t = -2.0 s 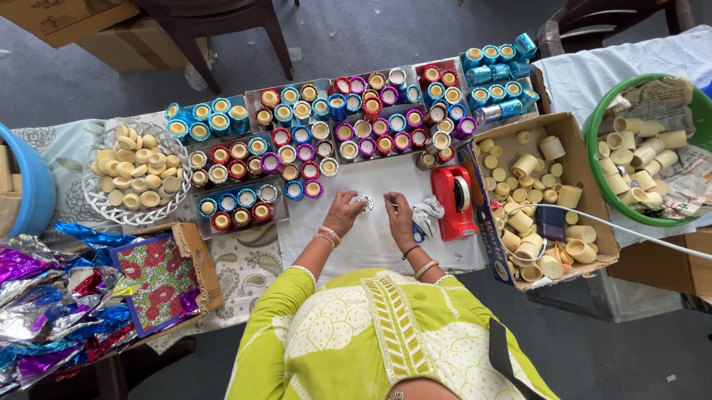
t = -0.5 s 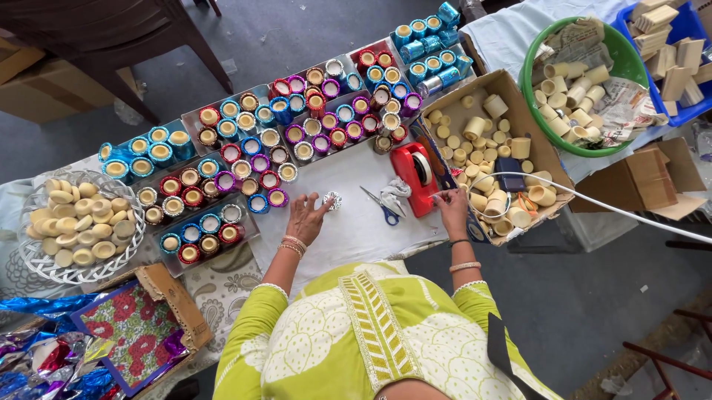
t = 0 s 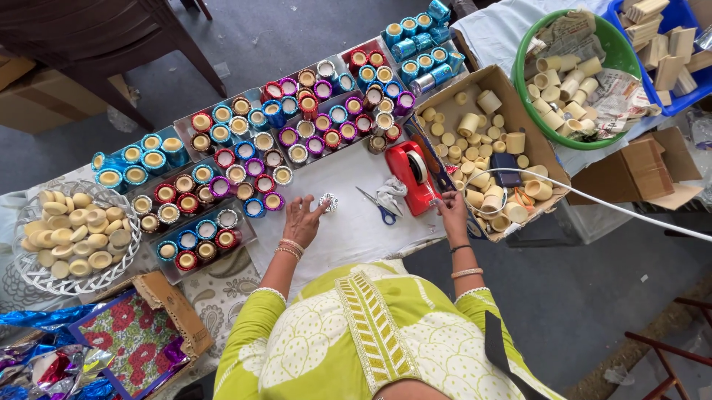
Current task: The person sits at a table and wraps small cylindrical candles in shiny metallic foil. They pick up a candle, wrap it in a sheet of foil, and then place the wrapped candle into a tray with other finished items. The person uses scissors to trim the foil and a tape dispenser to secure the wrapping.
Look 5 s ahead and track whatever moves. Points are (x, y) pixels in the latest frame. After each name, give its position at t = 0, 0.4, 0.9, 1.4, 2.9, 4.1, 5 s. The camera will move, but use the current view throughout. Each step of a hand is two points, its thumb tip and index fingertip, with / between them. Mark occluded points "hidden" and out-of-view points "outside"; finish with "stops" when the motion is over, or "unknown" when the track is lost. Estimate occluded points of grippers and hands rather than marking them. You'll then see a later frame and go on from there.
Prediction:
left hand: (313, 218)/(329, 203) (312, 218)/(328, 203) (310, 221)/(326, 202) (315, 219)/(325, 202) (315, 218)/(323, 196) (325, 213)/(322, 196) (323, 207)/(321, 193)
right hand: (436, 199)/(442, 195) (435, 204)/(439, 203) (405, 227)/(404, 226) (327, 194)/(328, 193) (327, 199)/(336, 187) (326, 214)/(323, 189) (334, 202)/(332, 189)

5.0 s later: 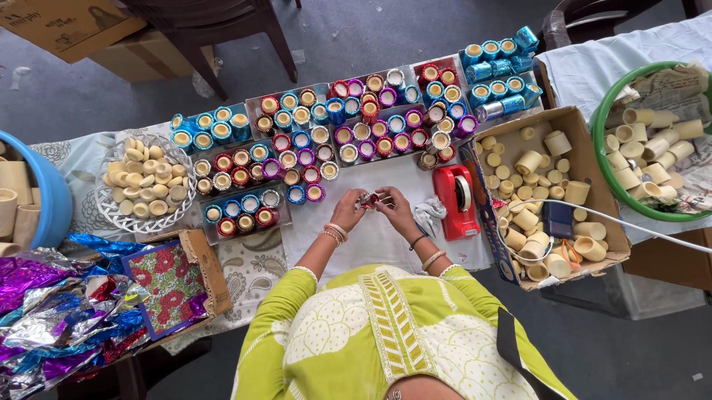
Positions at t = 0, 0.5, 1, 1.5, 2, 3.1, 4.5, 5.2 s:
left hand: (364, 206)/(366, 193) (362, 204)/(361, 195) (358, 207)/(366, 196) (367, 209)/(372, 191) (367, 201)/(366, 192) (360, 214)/(369, 207) stops
right hand: (376, 204)/(377, 191) (375, 198)/(376, 186) (378, 214)/(372, 204) (379, 212)/(375, 204) (381, 214)/(375, 204) (371, 215)/(370, 205) (371, 203)/(368, 198) (371, 200)/(369, 195)

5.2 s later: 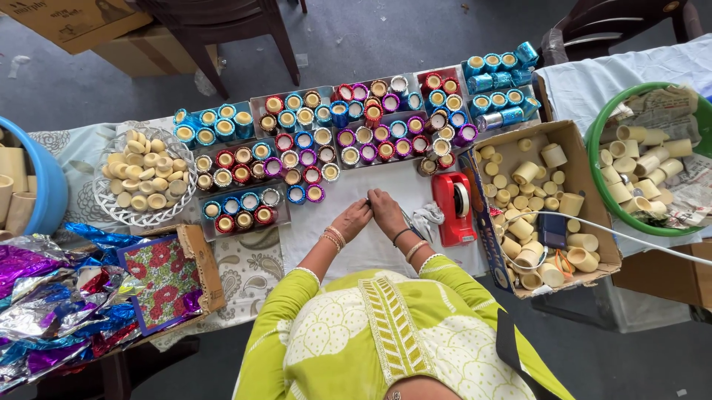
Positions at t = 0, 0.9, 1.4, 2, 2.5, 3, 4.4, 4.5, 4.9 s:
left hand: (364, 216)/(370, 211) (356, 214)/(364, 206) (354, 216)/(367, 207) (363, 214)/(370, 202) (360, 212)/(370, 208) (358, 213)/(367, 210) (365, 201)/(365, 198) (364, 200)/(364, 197) (359, 216)/(363, 205)
right hand: (373, 203)/(371, 198) (374, 215)/(373, 210) (374, 219)/(374, 204) (382, 215)/(377, 203) (375, 216)/(374, 210) (375, 213)/(376, 207) (371, 205)/(372, 201) (372, 204)/(372, 200) (382, 198)/(383, 192)

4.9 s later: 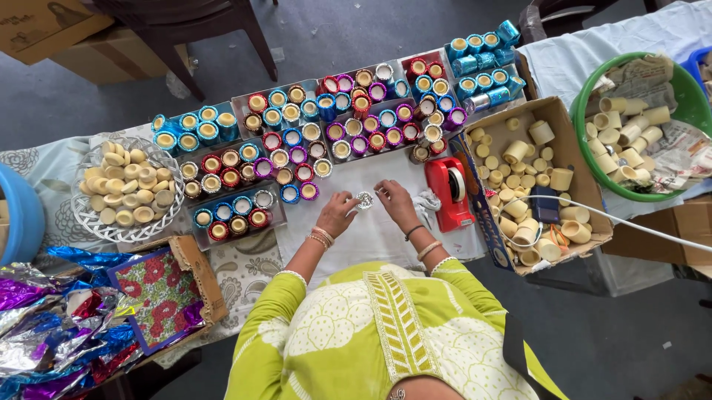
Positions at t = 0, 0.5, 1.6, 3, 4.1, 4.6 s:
right hand: (377, 193)/(377, 187) (372, 210)/(369, 200) (380, 207)/(373, 196) (370, 209)/(366, 201) (372, 209)/(370, 199) (375, 196)/(372, 188)

